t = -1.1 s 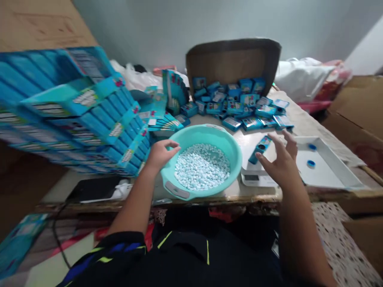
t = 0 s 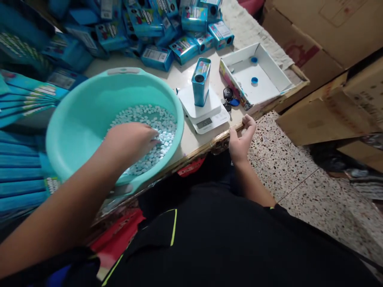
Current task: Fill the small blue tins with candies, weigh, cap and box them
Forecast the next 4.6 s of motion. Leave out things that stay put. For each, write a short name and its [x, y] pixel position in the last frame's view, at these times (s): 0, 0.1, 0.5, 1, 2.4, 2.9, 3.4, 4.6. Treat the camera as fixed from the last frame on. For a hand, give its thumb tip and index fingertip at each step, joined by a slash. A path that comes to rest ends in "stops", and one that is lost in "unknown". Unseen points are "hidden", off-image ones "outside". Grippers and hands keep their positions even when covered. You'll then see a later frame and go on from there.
small blue candy tin: [201, 81] [201, 81] [201, 81] [201, 81] [201, 81] [201, 81] [105, 13] hidden
pinch of pale blue candies: hidden hidden [164, 81] [201, 65] hidden hidden hidden hidden
left hand: [156, 138]/[154, 143] [151, 132]/[151, 135] [170, 83]/[164, 82] [208, 68]/[204, 68] [170, 141]/[159, 139] outside unknown
right hand: [233, 129]/[245, 116] [230, 130]/[245, 116] [235, 149]/[251, 138] [253, 158]/[263, 155] [263, 158]/[265, 157] [215, 99]/[198, 78] outside unknown

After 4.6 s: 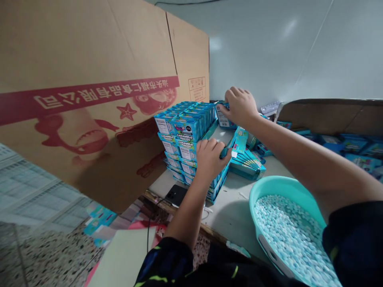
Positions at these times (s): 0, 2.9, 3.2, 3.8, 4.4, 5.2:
small blue candy tin: hidden hidden [278, 173] [288, 179] [301, 194] [319, 219]
handful of pale blue candies: hidden hidden hidden hidden [330, 210] [338, 203]
right hand: [217, 104]/[221, 101] [297, 202]/[294, 189] [267, 212]/[264, 197] [303, 267]/[288, 244] [312, 199]/[303, 200] [343, 184]/[318, 178]

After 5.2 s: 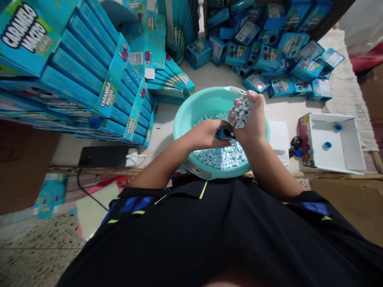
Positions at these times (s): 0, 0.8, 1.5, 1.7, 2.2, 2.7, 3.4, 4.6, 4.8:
small blue candy tin: [226, 133] [225, 133] [225, 133] [225, 133] [223, 132] [221, 129] [217, 125] [218, 133] [218, 132]
handful of pale blue candies: [242, 112] [240, 113] [241, 114] [239, 115] [238, 117] [237, 118] [233, 118] [230, 125] [229, 124]
left hand: [231, 146]/[234, 132] [231, 146]/[233, 133] [232, 146]/[233, 131] [230, 145]/[231, 131] [230, 144]/[234, 126] [230, 142]/[233, 123] [230, 137]/[228, 122] [224, 142]/[222, 135] [227, 141]/[227, 134]
right hand: [245, 91]/[232, 89] [227, 103]/[223, 96] [246, 94]/[240, 100] [244, 95]/[242, 101] [243, 97]/[241, 103] [244, 97]/[241, 104] [238, 97]/[239, 111] [229, 96]/[229, 117] [232, 98]/[230, 119]

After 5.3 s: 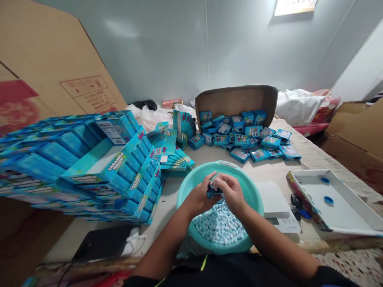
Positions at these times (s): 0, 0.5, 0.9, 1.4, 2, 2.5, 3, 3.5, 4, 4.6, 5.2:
small blue candy tin: [213, 191] [207, 176] [206, 179] [208, 178] [208, 177] [208, 180] stops
left hand: [220, 197]/[217, 174] [211, 184]/[198, 164] [211, 184]/[202, 165] [212, 184]/[207, 168] [211, 184]/[206, 169] [212, 186]/[209, 173] [213, 186]/[210, 175] [213, 186]/[211, 175] [212, 187]/[211, 176] stops
right hand: [215, 179]/[216, 190] [216, 178]/[212, 171] [214, 183]/[212, 173] [215, 184]/[213, 173] [215, 185]/[216, 170] [217, 185]/[214, 172] [218, 189]/[212, 176] [216, 190]/[210, 178] [214, 190]/[210, 179] [213, 191]/[208, 180] [213, 191]/[206, 180]

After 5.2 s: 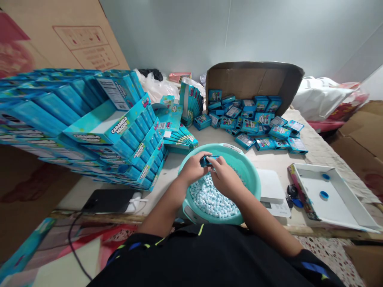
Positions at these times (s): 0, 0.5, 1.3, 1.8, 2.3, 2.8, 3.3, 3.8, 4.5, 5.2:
handful of pale blue candies: hidden hidden hidden hidden hidden hidden hidden hidden [211, 140] [210, 151]
left hand: [209, 167]/[213, 155] [211, 164]/[209, 151] [212, 164]/[211, 152] [214, 166]/[212, 154] [212, 168]/[212, 156] [210, 155]/[205, 141] [208, 161]/[207, 151] [207, 163]/[203, 156] [208, 164]/[208, 152] [210, 170]/[210, 159]
right hand: [212, 169]/[206, 158] [216, 165]/[215, 153] [217, 164]/[218, 154] [220, 162]/[216, 160] [214, 167]/[205, 161] [225, 163]/[223, 157] [216, 212]/[219, 188] [214, 201]/[211, 191] [205, 129]/[208, 131] [210, 134]/[210, 140]

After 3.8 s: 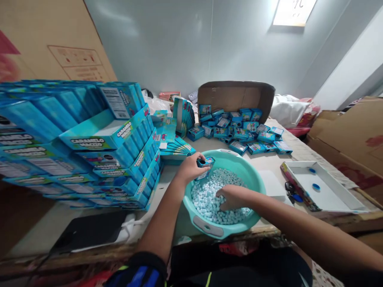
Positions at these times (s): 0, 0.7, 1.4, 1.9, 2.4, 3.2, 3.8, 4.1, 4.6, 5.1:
handful of pale blue candies: hidden [214, 141] [212, 154] [213, 156] [213, 157] [212, 161] [212, 160] [212, 161] [210, 163] hidden
left hand: [209, 168]/[205, 162] [210, 168]/[209, 157] [214, 174]/[212, 163] [214, 173]/[211, 164] [214, 173]/[211, 164] [213, 172]/[210, 163] [214, 170]/[210, 163] [214, 170]/[207, 166] [213, 174]/[208, 168] unknown
right hand: [222, 209]/[216, 198] [208, 131]/[210, 133] [211, 137]/[211, 144] [211, 138]/[213, 147] [210, 141]/[211, 148] [209, 144]/[211, 148] [210, 142]/[213, 148] [209, 144]/[211, 150] [207, 149]/[208, 156] [206, 145]/[207, 154]

